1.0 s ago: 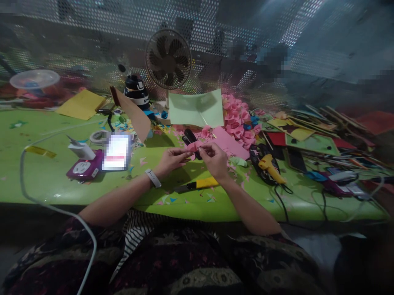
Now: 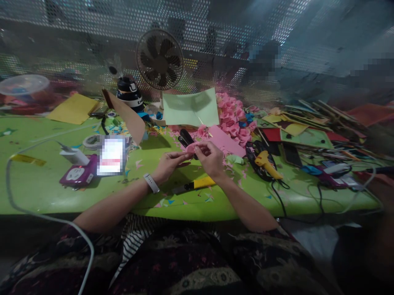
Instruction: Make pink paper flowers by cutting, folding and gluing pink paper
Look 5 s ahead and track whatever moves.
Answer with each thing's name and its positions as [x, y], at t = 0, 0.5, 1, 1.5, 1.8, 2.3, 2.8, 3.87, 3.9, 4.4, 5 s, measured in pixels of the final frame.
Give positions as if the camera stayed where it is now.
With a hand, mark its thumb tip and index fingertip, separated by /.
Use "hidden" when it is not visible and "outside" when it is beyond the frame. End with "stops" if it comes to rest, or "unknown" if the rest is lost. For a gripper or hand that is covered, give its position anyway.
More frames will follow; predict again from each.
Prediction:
small pink paper flower piece: [191, 148] [191, 148] [191, 148] [190, 147] [192, 147] [192, 148] [192, 148] [188, 145] [187, 145] [183, 138] [187, 142]
left hand: [191, 155]/[191, 154] [191, 155]/[191, 154] [191, 155]/[191, 154] [189, 155]/[188, 153] [190, 156]/[190, 154] [190, 157]/[191, 154] [189, 157]/[192, 154] [183, 150]/[184, 148] [183, 150]/[183, 147] [178, 146]/[178, 143] [179, 147]/[182, 145]
right hand: [196, 147]/[195, 146] [196, 147]/[195, 146] [193, 149]/[195, 148] [196, 151]/[199, 145] [196, 151]/[198, 143] [196, 150]/[199, 141] [198, 150]/[199, 140] [196, 149]/[196, 147] [196, 150]/[195, 148] [204, 148]/[199, 153] [193, 150]/[193, 153]

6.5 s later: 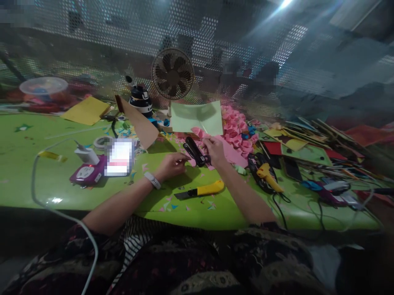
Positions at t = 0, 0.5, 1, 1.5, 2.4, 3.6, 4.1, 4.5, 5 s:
small pink paper flower piece: [198, 133] [179, 144] [218, 140] [219, 141] [209, 140] stops
pink paper square: [180, 169] [180, 169] [180, 169] [180, 169] [184, 160] [188, 154] stops
left hand: [184, 163]/[192, 161] [185, 168]/[191, 170] [184, 160]/[188, 159] [179, 154]/[177, 150] [185, 151]/[185, 151] [190, 158]/[190, 145] [189, 155]/[189, 146] stops
right hand: [199, 139]/[202, 144] [180, 149]/[179, 155] [218, 145]/[215, 145] [217, 149]/[216, 149] [189, 165]/[183, 164] [195, 153]/[192, 159] [193, 154]/[196, 154] [193, 154]/[196, 154] [196, 150]/[200, 152]

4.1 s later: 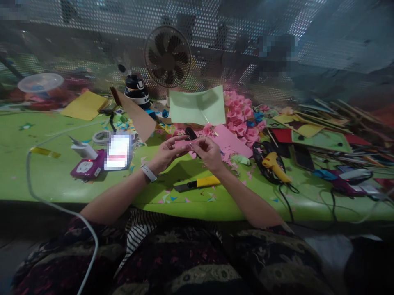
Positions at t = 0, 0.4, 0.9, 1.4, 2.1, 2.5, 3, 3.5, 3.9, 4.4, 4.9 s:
left hand: [187, 147]/[187, 137] [188, 147]/[187, 139] [188, 147]/[187, 139] [188, 149]/[187, 141] [187, 148]/[185, 138] [185, 151]/[185, 139] [184, 143]/[184, 143] [185, 143]/[181, 146] [184, 147]/[180, 150] [185, 148]/[181, 149] [188, 152]/[189, 151]
right hand: [190, 145]/[194, 145] [190, 145]/[195, 145] [194, 141]/[199, 143] [194, 142]/[199, 146] [188, 150]/[192, 153] [189, 150]/[194, 154] [191, 147]/[194, 150] [192, 151]/[193, 153] [194, 150]/[187, 146] [188, 154]/[182, 154] [187, 150]/[190, 149]

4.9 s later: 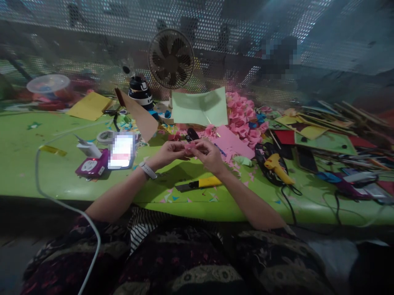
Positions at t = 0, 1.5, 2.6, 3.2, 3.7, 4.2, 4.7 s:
left hand: [190, 152]/[191, 151] [189, 150]/[192, 152] [193, 156]/[191, 159] [189, 152]/[187, 155] [191, 156]/[191, 162] [193, 154]/[190, 163] [191, 154]/[187, 157]
right hand: [190, 150]/[192, 150] [190, 151]/[193, 150] [190, 149]/[196, 154] [193, 144]/[198, 153] stops

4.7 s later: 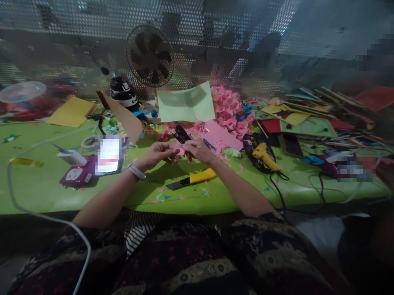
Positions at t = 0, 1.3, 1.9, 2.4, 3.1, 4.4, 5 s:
pink paper square: [179, 148] [177, 152] [173, 142] [172, 142] [174, 145] [167, 135] [165, 133]
small dark-handled scissors: [209, 144] [209, 144] [204, 144] [202, 144] [208, 141] [186, 146] [183, 146]
left hand: [179, 152]/[176, 155] [176, 157]/[171, 157] [174, 140]/[171, 143] [175, 144]/[171, 145] [177, 146]/[172, 147] [169, 137]/[165, 138] [168, 135]/[166, 138]
right hand: [184, 143]/[188, 152] [185, 153]/[185, 152] [188, 139]/[188, 133] [201, 147]/[207, 148] [206, 142]/[210, 140] [181, 154]/[188, 150] [178, 156]/[187, 152]

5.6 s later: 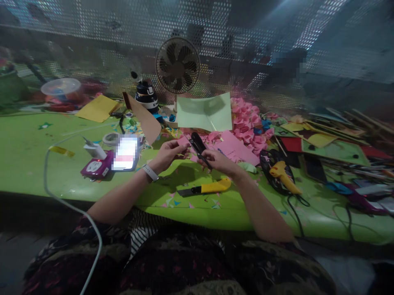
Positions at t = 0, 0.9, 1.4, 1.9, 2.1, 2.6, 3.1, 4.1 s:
small dark-handled scissors: [197, 154] [198, 154] [199, 154] [200, 155] [199, 154] [200, 154] [200, 155] [219, 148]
left hand: [189, 146]/[187, 147] [188, 145]/[187, 146] [188, 144]/[184, 148] [188, 142]/[184, 146] [187, 142]/[184, 146] [187, 142]/[185, 145] [185, 141]/[183, 144] [181, 142]/[184, 138]
right hand: [194, 163]/[201, 163] [193, 161]/[202, 161] [194, 162]/[204, 161] [194, 162]/[204, 162] [195, 161]/[205, 161] [195, 161]/[204, 161] [195, 162]/[204, 162] [218, 151]/[223, 154]

